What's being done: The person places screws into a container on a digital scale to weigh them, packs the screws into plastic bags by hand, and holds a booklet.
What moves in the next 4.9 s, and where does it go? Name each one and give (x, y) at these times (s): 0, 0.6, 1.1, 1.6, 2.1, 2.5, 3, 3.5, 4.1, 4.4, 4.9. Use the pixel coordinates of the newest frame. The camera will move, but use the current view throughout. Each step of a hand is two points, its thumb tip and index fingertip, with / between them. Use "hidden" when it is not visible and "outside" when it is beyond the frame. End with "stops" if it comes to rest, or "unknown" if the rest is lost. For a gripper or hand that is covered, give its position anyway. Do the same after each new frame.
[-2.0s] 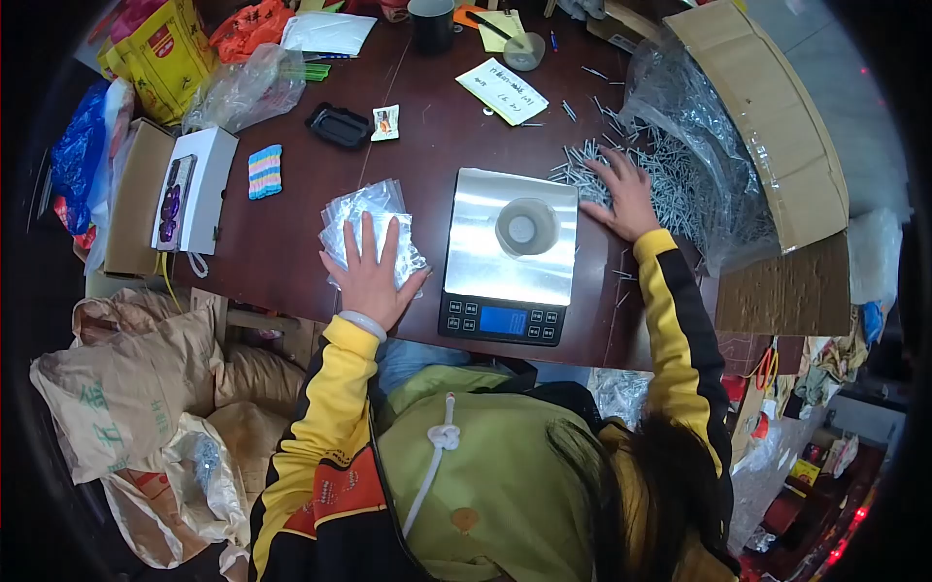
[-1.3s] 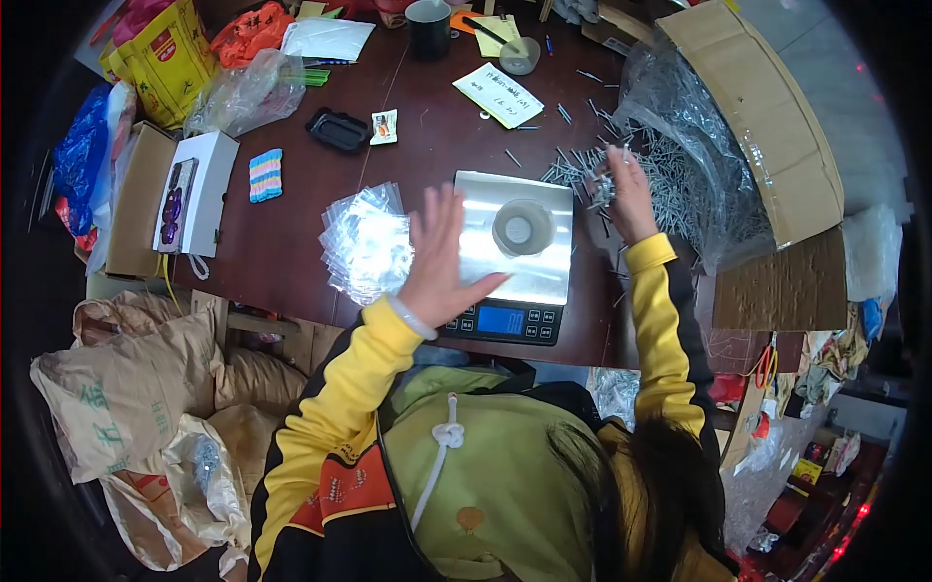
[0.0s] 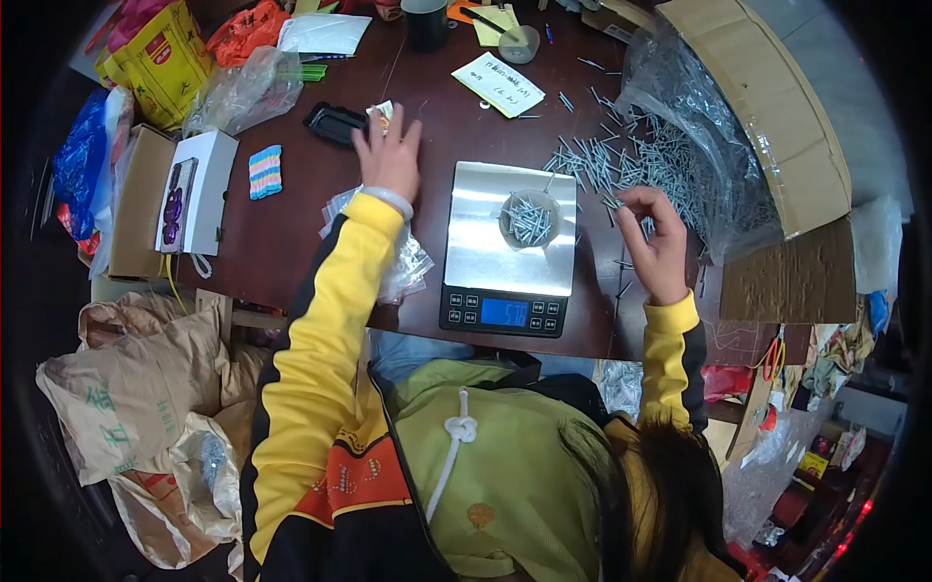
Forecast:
small clear zip bag: hidden hidden hidden hidden hidden (405, 268) (400, 269) (404, 269) (515, 356) (538, 356) (511, 346)
single silver screw: (423, 149) (438, 148) (475, 203) (563, 218) hidden hidden hidden hidden hidden hidden hidden
left hand: (410, 146)/(415, 126) (432, 149)/(432, 142) (491, 199)/(497, 189) (548, 223)/(552, 216) (403, 227)/(405, 213) (421, 284)/(415, 262) (401, 266)/(400, 262) (381, 257)/(381, 256) (517, 358)/(516, 340) (514, 363)/(504, 359) (505, 354)/(493, 345)
right hand: (621, 212)/(626, 200) (598, 211)/(602, 196) (580, 190)/(583, 187) (570, 207)/(556, 201) (567, 210)/(568, 190) (591, 257)/(585, 240) (648, 282)/(651, 274) (624, 242)/(627, 236) (531, 342)/(530, 330) (543, 329)/(551, 330) (531, 354)/(529, 344)

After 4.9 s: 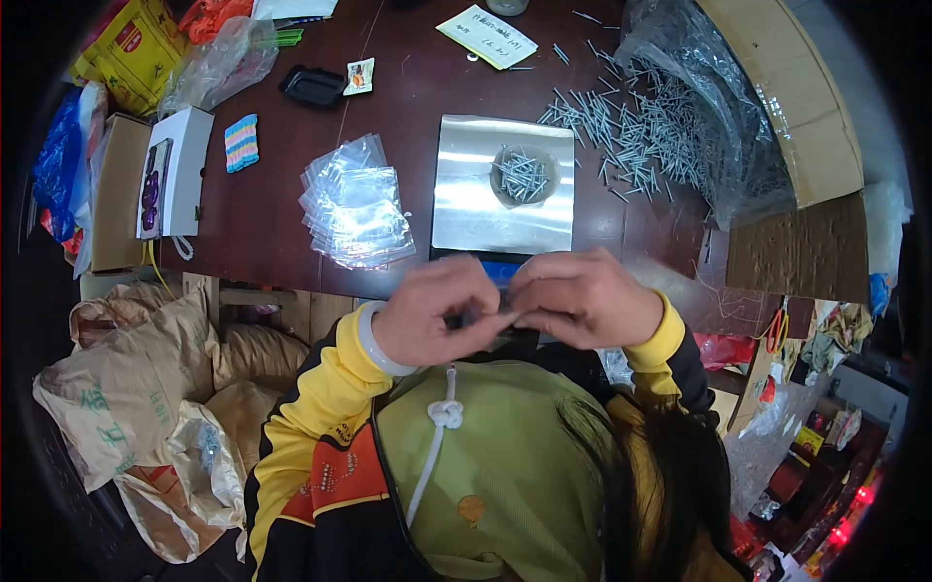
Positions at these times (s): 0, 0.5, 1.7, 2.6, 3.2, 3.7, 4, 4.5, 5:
small translucent plastic cup: (521, 173) (521, 173) (521, 173) (521, 173) (521, 173) (521, 173) (508, 180) (500, 185) (500, 185)
small clear zip bag: (505, 316) (379, 236) (373, 253) (380, 249) (378, 248) (381, 246) (381, 244) (383, 256) (370, 263)
handful of silver screws: (520, 173) (520, 173) (520, 173) (520, 173) (520, 173) (520, 173) (508, 179) (497, 184) (497, 184)
single silver screw: hidden hidden (647, 247) (633, 215) (598, 221) hidden hidden hidden hidden
left hand: (499, 325)/(485, 315) (420, 240)/(401, 191) (407, 253)/(388, 212) (406, 252)/(390, 217) (400, 239)/(384, 213) (399, 241)/(384, 216) (399, 241)/(383, 216) (402, 249)/(388, 230) (393, 255)/(376, 231)
right hand: (528, 324)/(526, 312) (607, 197)/(604, 173) (641, 245)/(633, 243) (634, 217)/(628, 211) (598, 226)/(602, 217) (552, 195)/(550, 161) (522, 215)/(527, 206) (610, 182)/(615, 171) (624, 166)/(631, 165)

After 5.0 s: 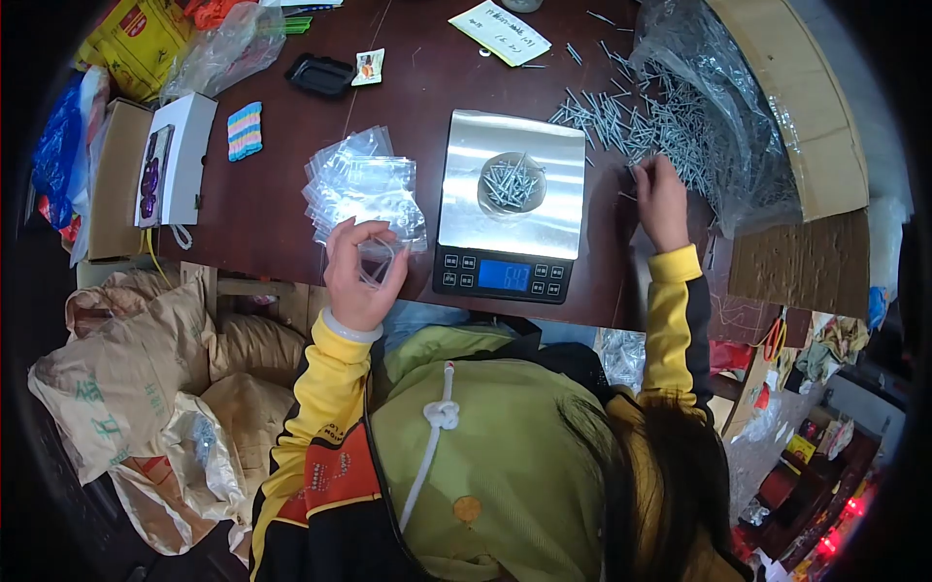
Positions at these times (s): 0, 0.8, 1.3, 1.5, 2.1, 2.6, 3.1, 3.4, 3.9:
small clear zip bag: (376, 259) (395, 245) stops
single silver screw: hidden (648, 212) (646, 213) (646, 214) (529, 172) (573, 163) (535, 175) hidden hidden
left hand: (399, 251)/(382, 226) (406, 240)/(399, 215) stops
right hand: (634, 170)/(640, 169) (643, 210)/(650, 209) (636, 211)/(644, 212) (636, 212)/(644, 212) (532, 181)/(529, 165) (569, 170)/(582, 165) (532, 182)/(549, 172) (505, 178)/(511, 172) (553, 158)/(551, 150)

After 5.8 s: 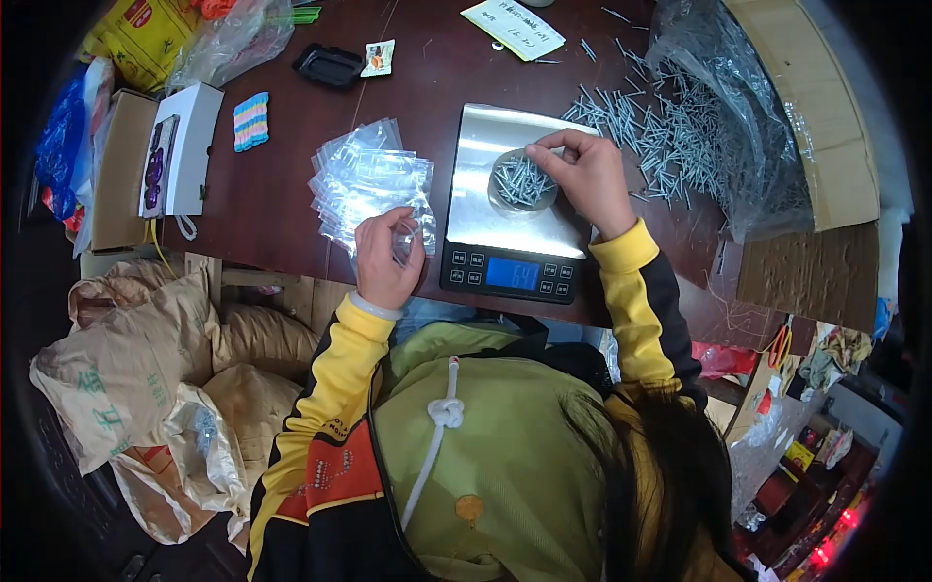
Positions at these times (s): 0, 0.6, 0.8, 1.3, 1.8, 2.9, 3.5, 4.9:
small clear zip bag: (403, 243) (403, 242) (403, 242) (403, 242) (404, 242) (385, 250) (385, 257) (392, 257)
right hand: (533, 153)/(542, 145) (564, 153)/(563, 159) (570, 157)/(571, 161) (653, 141)/(655, 172) (638, 148)/(639, 179) (560, 176)/(557, 150) (553, 174)/(551, 149) (560, 166)/(560, 189)

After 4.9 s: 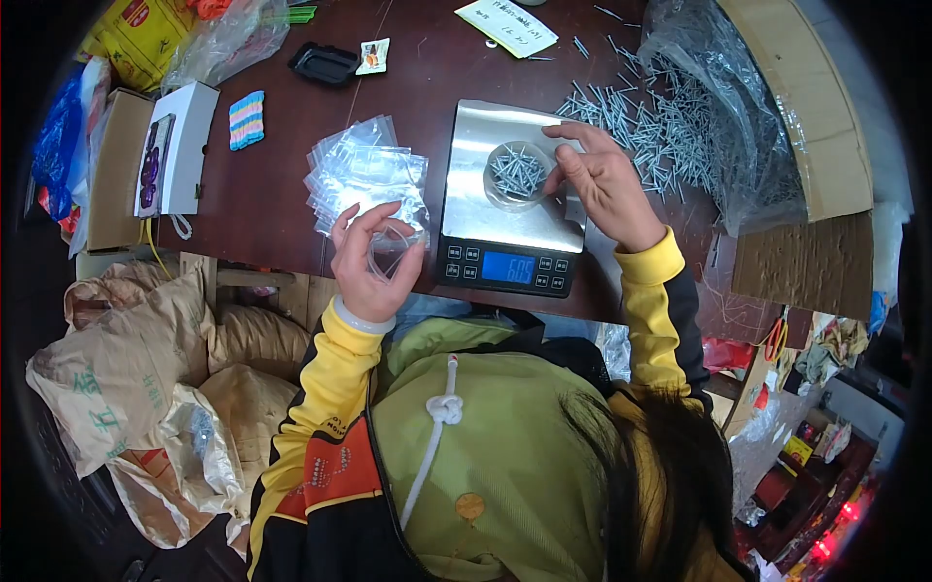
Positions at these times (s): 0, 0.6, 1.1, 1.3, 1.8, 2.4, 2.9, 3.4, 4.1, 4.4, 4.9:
small translucent plastic cup: (517, 173) (514, 178) (516, 177) (516, 177) (516, 177) (510, 176) (511, 177) (512, 175) (517, 186) (555, 166) (548, 171)
small clear zip bag: (389, 250) (389, 251) (395, 251) (391, 249) (397, 247) (398, 249) (401, 239) (419, 226) (493, 207) (496, 199) (478, 211)
handful of silver screws: (515, 173) (511, 178) (514, 176) (514, 176) (514, 176) (509, 176) (511, 177) (512, 175) (495, 206) (496, 201) (474, 214)
left hand: (412, 244)/(398, 206) (411, 245)/(397, 207) (417, 245)/(403, 207) (417, 245)/(400, 206) (425, 243)/(408, 205) (423, 244)/(406, 205) (429, 234)/(414, 193) (453, 227)/(440, 189) (527, 222)/(514, 164) (528, 216)/(514, 174) (526, 237)/(509, 166)
right hand: (555, 158)/(555, 182) (525, 166)/(538, 161) (605, 141)/(614, 122) (572, 152)/(582, 140) (592, 160)/(590, 134) (528, 216)/(534, 203) (522, 213)/(543, 131) (498, 216)/(537, 132) (515, 213)/(485, 182) (565, 191)/(548, 129) (522, 228)/(512, 194)

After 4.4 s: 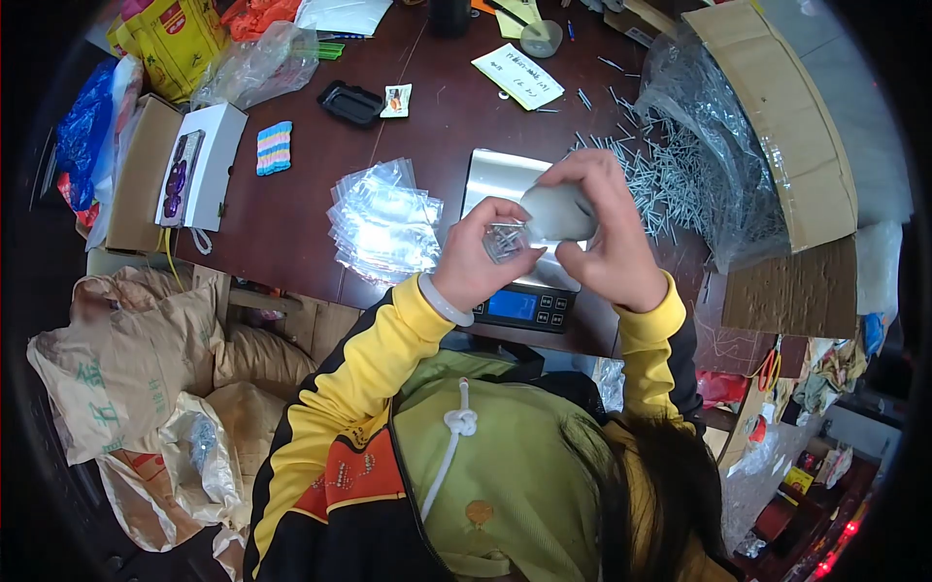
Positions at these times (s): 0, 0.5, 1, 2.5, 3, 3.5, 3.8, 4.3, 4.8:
small clear zip bag: (505, 242) (491, 250) (512, 260) hidden hidden hidden hidden hidden hidden
handful of silver screws: (505, 243) (488, 253) (505, 272) hidden hidden hidden hidden hidden hidden
handful of silver screws: hidden hidden hidden hidden (655, 177) (676, 187) (650, 180) (550, 216) (550, 216)
left hand: (533, 257)/(522, 219) (531, 274)/(518, 213) (532, 288)/(541, 261) (487, 286)/(482, 256) (467, 283)/(459, 258) (467, 286)/(465, 262) (467, 286)/(464, 263) (456, 283)/(451, 260) (422, 278)/(430, 258)
right hand: (565, 235)/(552, 183) (528, 266)/(521, 237) (551, 250)/(557, 241) (647, 224)/(669, 197) (647, 187)/(654, 170) (671, 176)/(672, 167) (654, 169)/(651, 159) (595, 191)/(593, 181) (626, 189)/(623, 180)

